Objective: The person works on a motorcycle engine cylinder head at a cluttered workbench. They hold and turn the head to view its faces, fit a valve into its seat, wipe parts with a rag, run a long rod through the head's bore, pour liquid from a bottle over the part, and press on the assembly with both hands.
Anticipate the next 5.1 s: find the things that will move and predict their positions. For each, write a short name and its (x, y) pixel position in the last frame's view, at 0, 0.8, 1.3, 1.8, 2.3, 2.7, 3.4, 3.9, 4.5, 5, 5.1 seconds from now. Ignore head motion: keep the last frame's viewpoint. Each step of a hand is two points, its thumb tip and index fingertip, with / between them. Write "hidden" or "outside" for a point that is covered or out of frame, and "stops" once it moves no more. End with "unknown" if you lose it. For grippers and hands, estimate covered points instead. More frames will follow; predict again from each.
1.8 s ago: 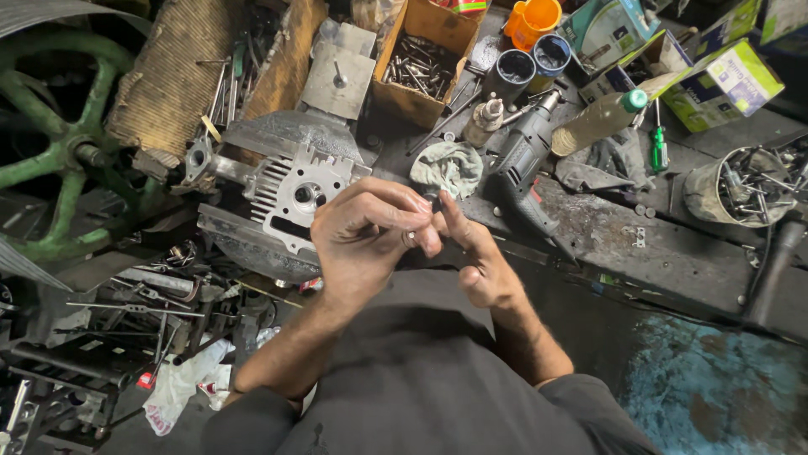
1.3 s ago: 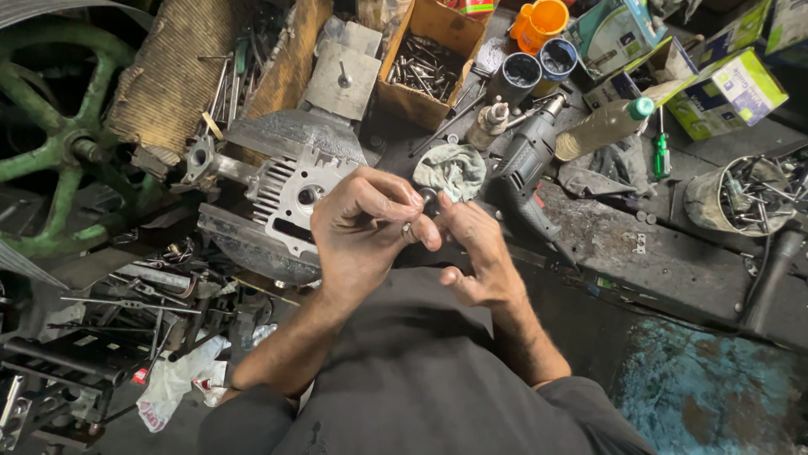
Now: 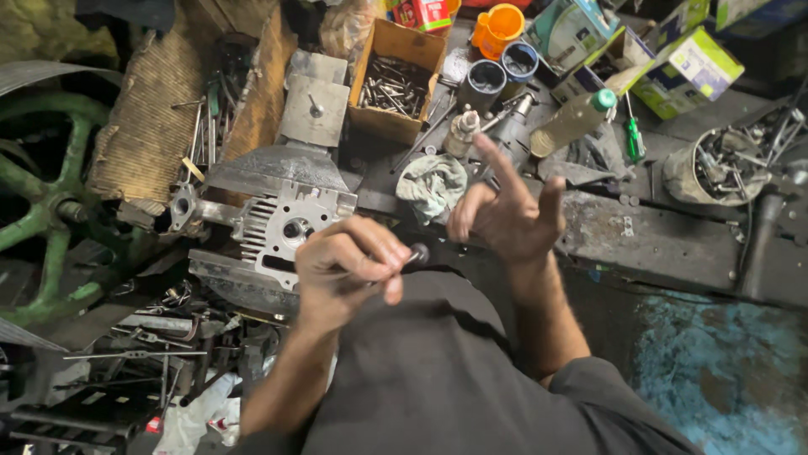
small steel engine valve: (413, 255) hidden hidden hidden (398, 282) (365, 297) (310, 209) (301, 226) (316, 230) stops
left hand: (399, 276)/(381, 274) (527, 264)/(527, 263) unknown
right hand: (559, 184)/(482, 139) (481, 330)/(484, 300) unknown

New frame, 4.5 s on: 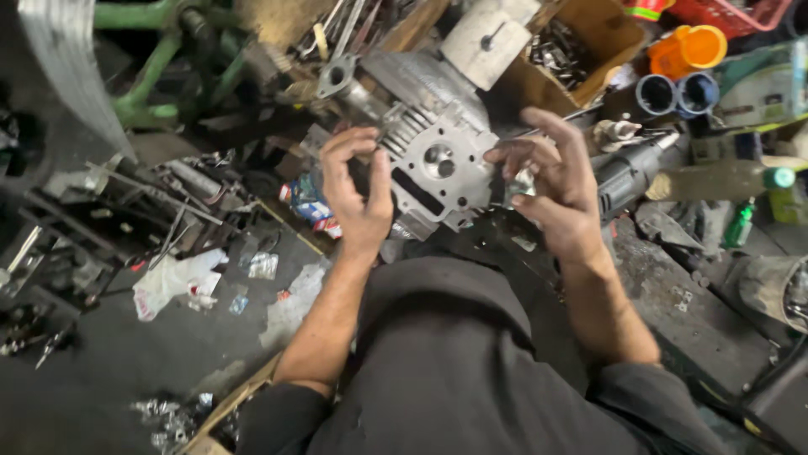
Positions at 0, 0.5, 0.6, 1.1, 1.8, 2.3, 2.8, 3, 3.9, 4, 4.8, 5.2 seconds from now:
left hand: (380, 152)/(369, 147) (385, 158)/(379, 154) (386, 157)/(378, 154) (394, 170)/(388, 163) (426, 281)/(433, 279) (434, 232)/(458, 207) (420, 210)/(438, 203) (412, 205)/(435, 198) (416, 206)/(436, 197) (416, 205)/(435, 200) (464, 276)/(467, 260) (476, 233)/(451, 166)
right hand: (510, 205)/(518, 120) (519, 231)/(586, 170) (520, 224)/(580, 164) (519, 225)/(580, 163) (531, 219)/(586, 164) (501, 209)/(528, 145) (505, 198)/(466, 159) (512, 190)/(460, 154) (487, 187)/(424, 178) (496, 188)/(425, 180) (566, 199)/(633, 109) (529, 213)/(566, 162)

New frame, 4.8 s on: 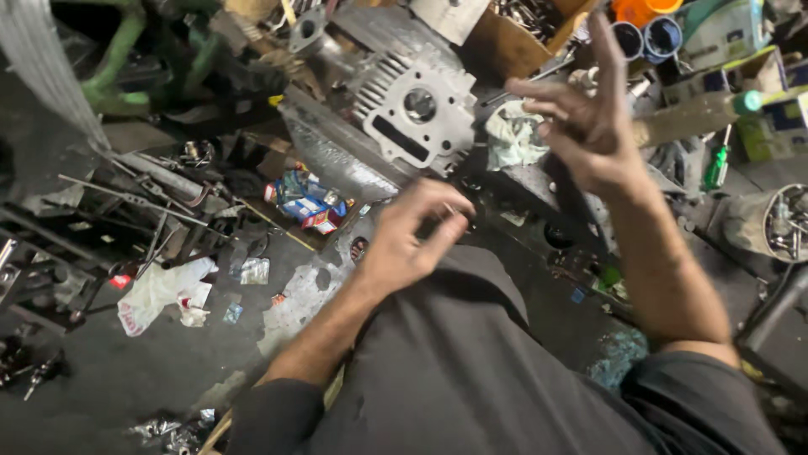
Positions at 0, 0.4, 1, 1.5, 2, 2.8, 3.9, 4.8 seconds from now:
pale green rag: (515, 134) (515, 134) (516, 131) (506, 172) (534, 207) (529, 180) (605, 172) (533, 235)
left hand: (456, 217)/(457, 201) (464, 176)/(431, 98) (497, 263)/(505, 251) (472, 178)/(491, 172) (546, 291)/(552, 255) (529, 195)/(557, 184) (662, 271)/(644, 146) (682, 278)/(717, 155)
right hand: (549, 128)/(605, 17) (514, 163)/(545, 107) (532, 140)/(558, 109) (494, 239)/(514, 201) (574, 223)/(555, 206) (566, 205)/(573, 166) (565, 238)/(573, 179) (564, 246)/(555, 179)

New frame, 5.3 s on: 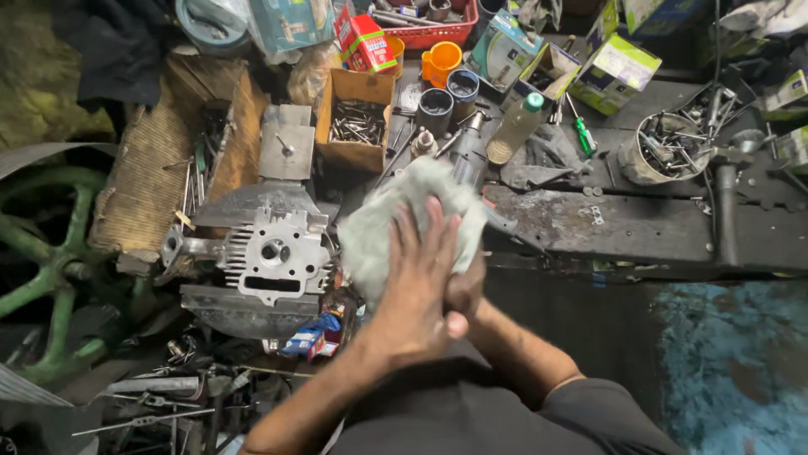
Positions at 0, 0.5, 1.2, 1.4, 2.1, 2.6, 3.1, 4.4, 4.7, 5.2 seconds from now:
pale green rag: (407, 221) (449, 209) (421, 240) (420, 247) (462, 237) (348, 254) (428, 276) (416, 270) (395, 258) (469, 246)
left hand: (478, 310)/(448, 213) (426, 289)/(469, 234) (402, 257)/(433, 260) (434, 290)/(440, 273) (431, 278)/(441, 268) (363, 238)/(378, 225) (443, 269)/(458, 261) (425, 255)/(438, 243) (407, 249)/(414, 234) (491, 278)/(482, 230)
right hand: (473, 269)/(437, 217) (491, 228)/(483, 198) (413, 301)/(399, 269) (420, 291)/(410, 257) (442, 264)/(448, 214) (527, 237)/(469, 195) (477, 300)/(454, 229) (528, 301)/(456, 306) (529, 245)/(453, 224) (476, 255)/(453, 220)

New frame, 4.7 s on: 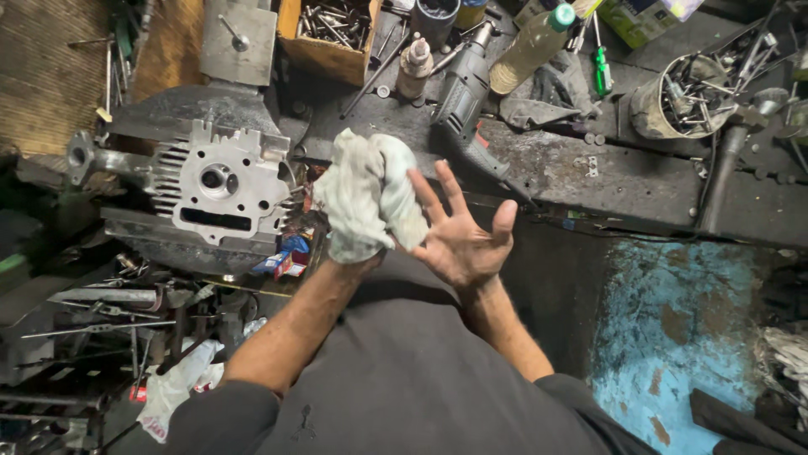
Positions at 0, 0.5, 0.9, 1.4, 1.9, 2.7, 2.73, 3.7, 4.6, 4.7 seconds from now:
pale green rag: (366, 196) (453, 194) (497, 180) (493, 152) (417, 166) (397, 182) (397, 183) (473, 153) (409, 193) (422, 183)
long thin grey rod: (374, 78) (374, 78) (374, 78) (378, 66) (380, 74) (408, 157) (413, 156) (445, 196) (433, 160) (446, 161)
left hand: (382, 187)/(391, 169) (471, 233)/(470, 176) (438, 191)/(438, 179) (352, 108)/(344, 107) (360, 115)/(354, 116) (384, 204)/(383, 194) (385, 206)/(384, 195) (396, 239)/(398, 241) (401, 220)/(406, 228) (404, 223)/(409, 230)
right hand: (521, 202)/(438, 165) (460, 207)/(438, 160) (530, 159)/(510, 140) (522, 136)/(496, 120) (456, 168)/(433, 150) (401, 193)/(381, 179) (395, 195)/(379, 181) (518, 144)/(483, 132) (427, 191)/(399, 196) (447, 182)/(417, 181)

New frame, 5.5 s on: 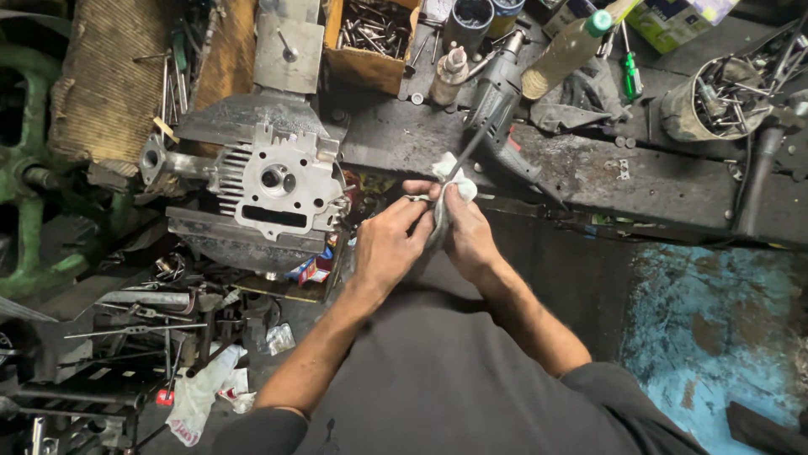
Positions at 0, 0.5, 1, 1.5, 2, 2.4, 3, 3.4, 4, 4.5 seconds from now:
pale green rag: (449, 187) (513, 168) (502, 174) (461, 202) (575, 176) (462, 221) (507, 183) (486, 189) (483, 199) (580, 165)
long thin grey rod: (460, 162) (507, 191) (471, 176) (493, 161) (517, 223) (482, 158) (511, 190) (485, 173) (504, 168) (499, 226)
left hand: (434, 213)/(432, 203) (458, 238)/(460, 236) (436, 230)/(440, 235) (446, 229)/(446, 234) (449, 261)/(446, 279) (448, 218)/(440, 217) (479, 250)/(473, 247) (458, 228)/(457, 232) (459, 239)/(459, 255) (437, 273)/(435, 291)
right hand: (453, 187)/(425, 196) (557, 141)/(519, 133) (559, 155)/(502, 126) (462, 201)/(436, 213) (632, 157)/(605, 164) (484, 198)/(452, 180) (537, 153)/(508, 154) (536, 171)/(484, 150) (487, 192)/(470, 192) (632, 135)/(617, 115)

